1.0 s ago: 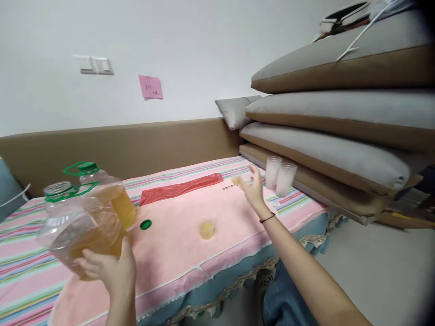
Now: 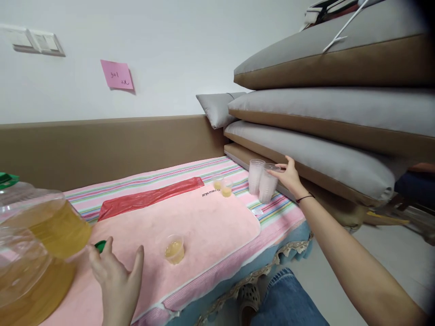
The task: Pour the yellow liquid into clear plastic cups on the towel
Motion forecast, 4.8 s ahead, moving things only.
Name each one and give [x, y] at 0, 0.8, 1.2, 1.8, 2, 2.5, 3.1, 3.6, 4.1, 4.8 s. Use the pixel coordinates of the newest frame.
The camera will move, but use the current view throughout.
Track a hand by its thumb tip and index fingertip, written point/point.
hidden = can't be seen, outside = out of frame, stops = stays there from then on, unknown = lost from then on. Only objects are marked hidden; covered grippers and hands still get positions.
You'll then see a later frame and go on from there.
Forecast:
clear plastic cup: [175, 249] [175, 249] [177, 249] [177, 233] [180, 232] [182, 234] [185, 234] [186, 233] [186, 234] [170, 230]
clear plastic cup: [269, 177] [202, 233] [201, 237] stops
right hand: [266, 171]/[284, 155] [204, 232]/[213, 203] [201, 241]/[209, 212] [200, 249]/[207, 216] [200, 249]/[207, 217] [200, 246]/[206, 219] [200, 247]/[204, 223] stops

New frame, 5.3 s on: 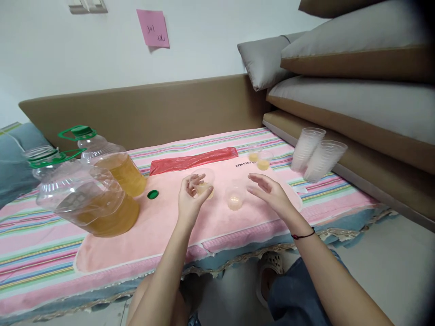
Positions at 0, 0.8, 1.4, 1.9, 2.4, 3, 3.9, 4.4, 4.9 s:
uncapped large plastic bottle with green handle: [87, 196] [87, 196] [87, 196] [87, 196] [87, 196] [87, 196] [86, 209] [79, 210] [113, 212]
clear plastic cup: [204, 184] [263, 166] [270, 169] [272, 171] stops
left hand: [212, 187]/[198, 177] [276, 168]/[262, 155] [277, 173]/[268, 163] [258, 159]/[256, 162] [220, 171]/[219, 167] [184, 190]/[187, 195] [37, 231]/[70, 220] [22, 230]/[66, 215] [60, 224]/[104, 195]
right hand: [248, 188]/[250, 177] [272, 167]/[272, 163] [276, 170]/[274, 167] [282, 175]/[280, 169] [280, 170]/[280, 168] [262, 181]/[263, 179] [97, 224]/[115, 186] [66, 231]/[109, 179] [91, 240]/[149, 163]

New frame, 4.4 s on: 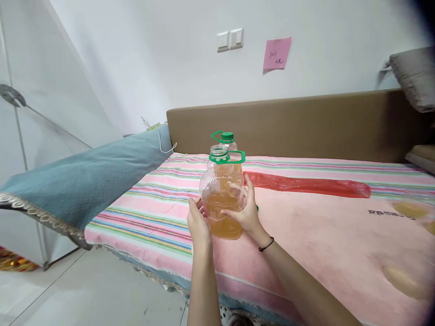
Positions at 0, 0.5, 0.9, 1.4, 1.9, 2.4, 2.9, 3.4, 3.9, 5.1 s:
uncapped large plastic bottle with green handle: [223, 195] [353, 232] hidden hidden hidden hidden hidden hidden hidden hidden
left hand: [190, 196]/[205, 194] [268, 212]/[271, 192] unknown
right hand: [220, 211]/[246, 174] [337, 255]/[355, 174] unknown

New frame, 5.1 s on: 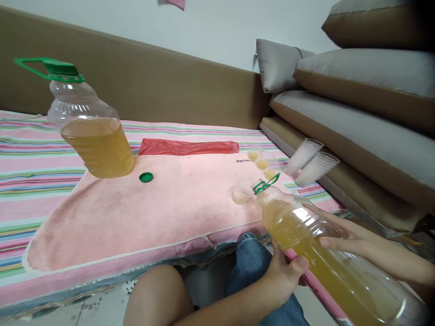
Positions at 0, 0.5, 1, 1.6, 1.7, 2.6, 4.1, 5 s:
uncapped large plastic bottle with green handle: [329, 255] [330, 255] [329, 255] [327, 254] [327, 254] [327, 255] [325, 247] [99, 182]
left hand: [308, 258]/[301, 226] [308, 257]/[300, 224] [308, 257]/[301, 225] [307, 258]/[301, 224] [307, 258]/[300, 224] [306, 257]/[298, 224] [315, 266]/[286, 204] [48, 212]/[47, 190]
right hand: [314, 235]/[297, 203] [313, 232]/[300, 202] [312, 232]/[300, 203] [310, 233]/[297, 203] [310, 234]/[297, 203] [310, 233]/[297, 203] [329, 237]/[319, 186] [80, 221]/[141, 143]

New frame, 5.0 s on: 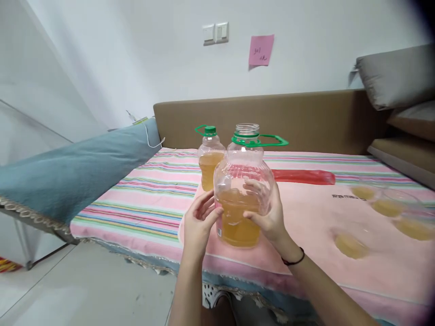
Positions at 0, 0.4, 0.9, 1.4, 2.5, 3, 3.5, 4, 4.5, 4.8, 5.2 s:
uncapped large plastic bottle with green handle: [243, 191] [212, 185] [211, 185] [209, 183] [264, 191] stops
clear plastic cup: [353, 241] [353, 241] [353, 241] [353, 241] [349, 231] [361, 229] outside outside outside stops
left hand: [222, 204]/[214, 191] [178, 197]/[183, 198] [181, 198]/[187, 198] [187, 195]/[191, 195] [355, 243]/[343, 233] [378, 243]/[357, 230] [408, 271]/[415, 260] [416, 294]/[424, 294] [413, 293]/[424, 293] stops
right hand: [242, 214]/[265, 168] [209, 200]/[230, 167] [207, 202]/[226, 169] [209, 205]/[228, 166] [374, 246]/[367, 230] [374, 238]/[371, 223] outside outside outside outside outside

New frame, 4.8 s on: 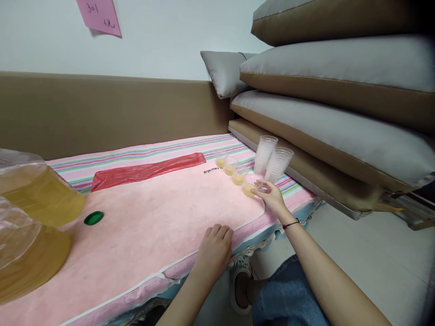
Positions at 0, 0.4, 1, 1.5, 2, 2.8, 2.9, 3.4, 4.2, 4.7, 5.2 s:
uncapped large plastic bottle with green handle: [24, 251] [24, 251] [24, 251] [24, 251] [24, 251] [24, 251] [24, 251] [24, 251] outside outside outside
clear plastic cup: hidden hidden [278, 159] [281, 155] [240, 166] [184, 222] [182, 222] [162, 240] stops
left hand: [228, 243]/[234, 237] [227, 243]/[235, 237] [212, 236]/[220, 230] [209, 234]/[219, 227] [189, 226]/[194, 217] [150, 235]/[157, 221] [148, 236]/[155, 222] [57, 252]/[67, 236] outside outside outside
right hand: [251, 189]/[256, 182] [255, 187]/[261, 179] [276, 154]/[292, 139] [280, 148]/[298, 134] [243, 164]/[256, 137] [184, 230]/[189, 196] [185, 228]/[191, 193] [110, 234]/[126, 184] outside outside/[2, 210] outside/[56, 202]

